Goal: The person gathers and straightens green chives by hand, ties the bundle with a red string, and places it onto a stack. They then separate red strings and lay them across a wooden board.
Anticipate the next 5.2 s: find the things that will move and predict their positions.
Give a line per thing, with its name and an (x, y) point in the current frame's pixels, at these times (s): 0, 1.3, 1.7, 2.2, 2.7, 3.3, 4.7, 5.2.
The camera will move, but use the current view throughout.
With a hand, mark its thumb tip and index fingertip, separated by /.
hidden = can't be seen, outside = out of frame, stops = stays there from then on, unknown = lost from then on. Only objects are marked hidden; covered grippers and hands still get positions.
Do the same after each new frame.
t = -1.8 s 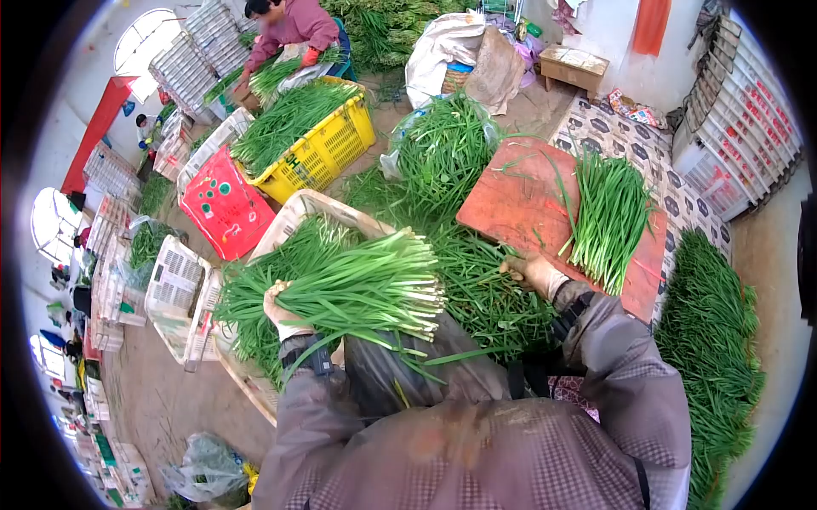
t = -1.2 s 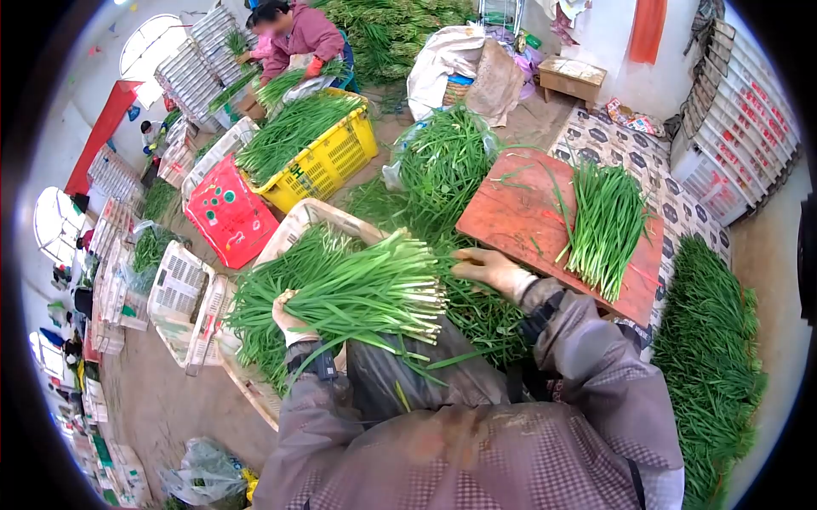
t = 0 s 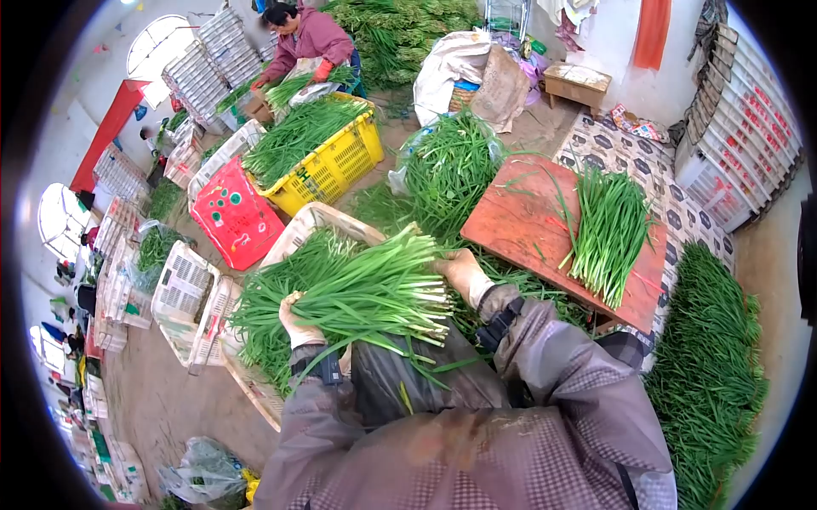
right hand: (425, 264)/(426, 268) (488, 276)/(489, 272) (464, 264)/(465, 271) (422, 243)/(418, 241) (432, 343)/(422, 316) (423, 309)/(406, 317) (417, 317)/(414, 295) (403, 315)/(413, 312)

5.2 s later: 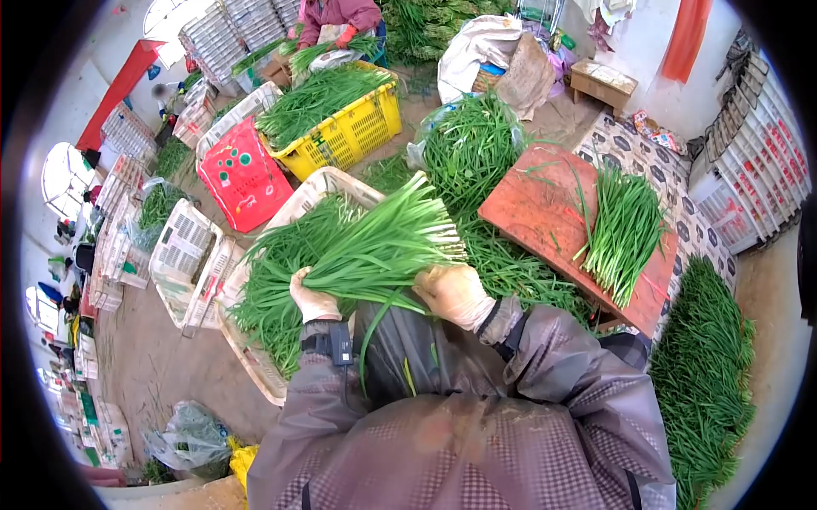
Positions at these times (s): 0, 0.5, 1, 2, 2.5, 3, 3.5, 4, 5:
bunch of green chives: (369, 255) (371, 258) (375, 256) (365, 276) (362, 277) (370, 273) stops
left hand: (301, 271)/(306, 268) (302, 274)/(306, 271) (303, 274)/(309, 272) (292, 281)/(295, 280) (291, 279)/(294, 281) (293, 279)/(297, 280) stops
right hand: (418, 290)/(428, 287) (521, 294)/(523, 295) (458, 311)/(461, 311) (445, 277)/(417, 261) (457, 306)/(453, 296) (464, 283)/(465, 276) (441, 293)/(458, 291) (465, 331)/(474, 326) (466, 287)/(469, 299)

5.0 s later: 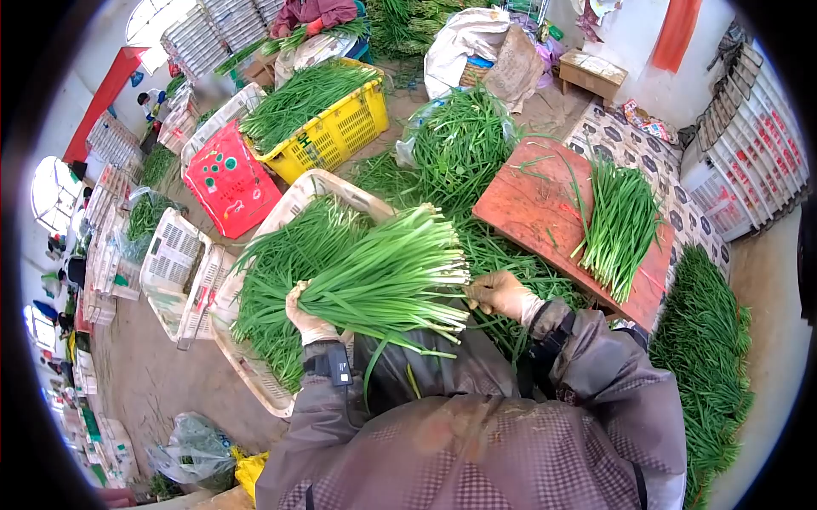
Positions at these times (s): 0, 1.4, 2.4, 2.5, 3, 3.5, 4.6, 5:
bunch of green chives: (370, 280) (350, 307) (351, 316) (352, 316) (353, 321) (358, 312) (365, 308) (361, 304)
left hand: (293, 292)/(297, 291) (271, 309)/(271, 294) (271, 308)/(269, 296) (269, 308)/(268, 295) (270, 306)/(270, 292) (277, 299)/(277, 285) (286, 293)/(291, 298) (283, 292)/(287, 297)
right hand: (466, 292)/(470, 304) (442, 294)/(442, 290) (449, 311)/(451, 308) (476, 300)/(477, 299) (424, 293)/(420, 287) (458, 286)/(446, 239) (461, 327)/(448, 315) (493, 278)/(486, 252)

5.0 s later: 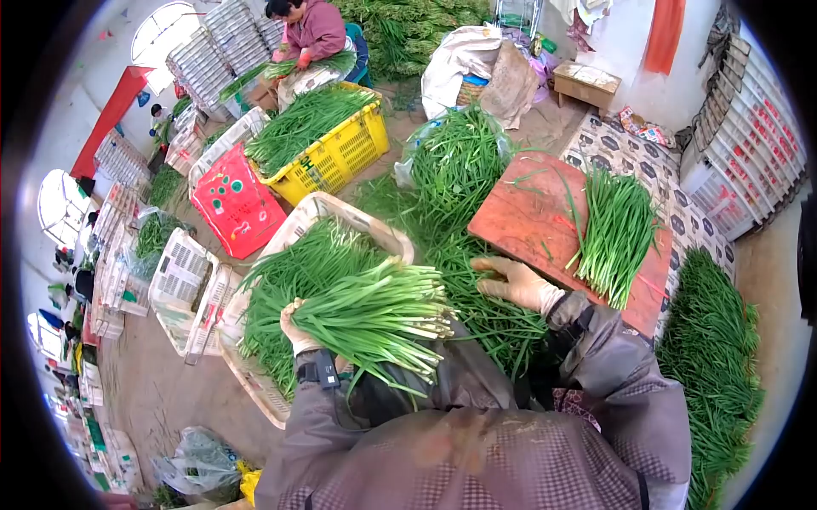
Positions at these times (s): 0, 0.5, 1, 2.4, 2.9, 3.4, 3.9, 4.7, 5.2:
bunch of green chives: (360, 320) (356, 317) (361, 309) stops
right hand: (482, 290)/(476, 266) (424, 259)/(431, 256) (463, 281)/(464, 277) (398, 304)/(401, 291) (515, 279)/(517, 278) (413, 283)/(417, 287) (519, 293)/(523, 286) (499, 280)/(501, 281) (421, 307)/(426, 287)

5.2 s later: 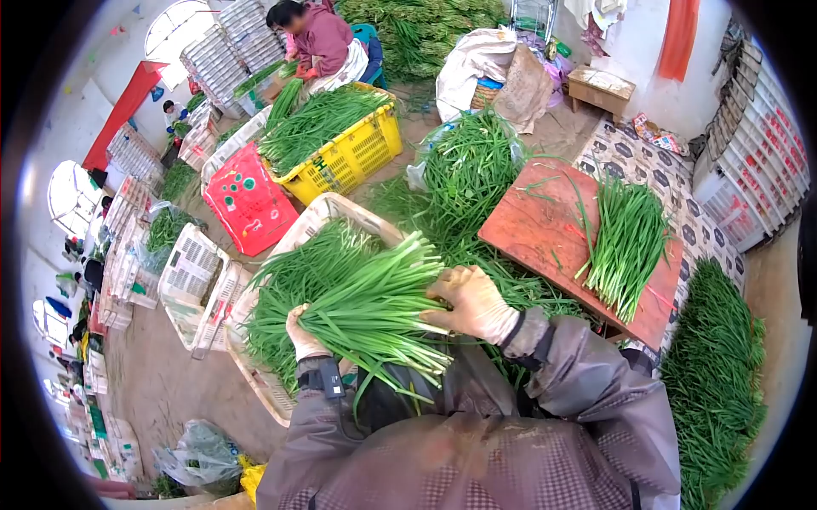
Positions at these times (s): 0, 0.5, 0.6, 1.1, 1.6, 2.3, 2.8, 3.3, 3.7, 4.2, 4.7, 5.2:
right hand: (427, 314)/(433, 294) (418, 313)/(419, 308) (438, 317)/(436, 313) (459, 290)/(456, 287) (412, 281)/(408, 281) (450, 307)/(443, 297) (464, 289)/(461, 299) (439, 307)/(441, 314) (427, 296)/(424, 298) (498, 309)/(493, 287) (458, 293)/(454, 295) (457, 349)/(449, 305)

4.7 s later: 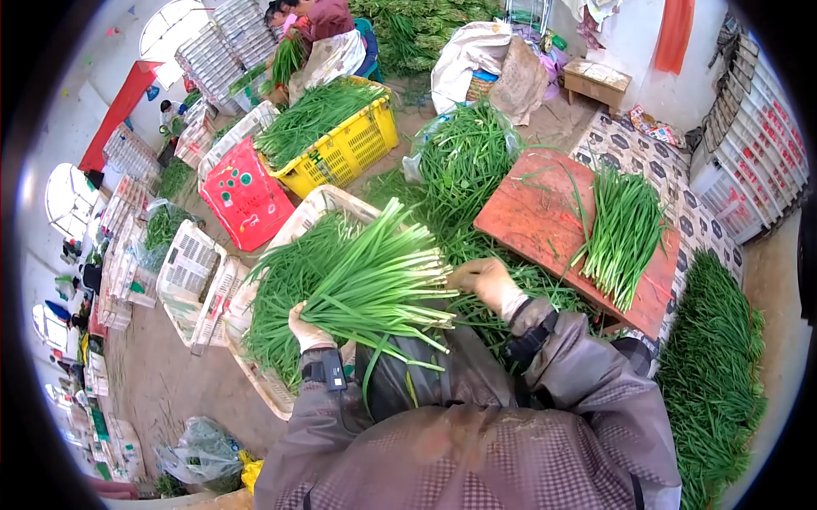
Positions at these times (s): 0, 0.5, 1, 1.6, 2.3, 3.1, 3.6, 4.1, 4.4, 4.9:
left hand: (296, 306)/(301, 303) (302, 305)/(310, 300) (300, 308)/(304, 305) (300, 308)/(305, 303) (298, 310)/(304, 306) (303, 310)/(310, 305) (302, 310)/(310, 305) (290, 301)/(291, 299) (286, 292)/(281, 284) (280, 279)/(281, 278)
right hand: (454, 280)/(450, 282) (454, 337)/(445, 293) (461, 328)/(459, 322) (439, 327)/(441, 329) (440, 328)/(440, 329) (454, 330)/(455, 338) (436, 386)/(437, 367) (459, 286)/(430, 292) (484, 265)/(441, 272) (471, 306)/(480, 289)

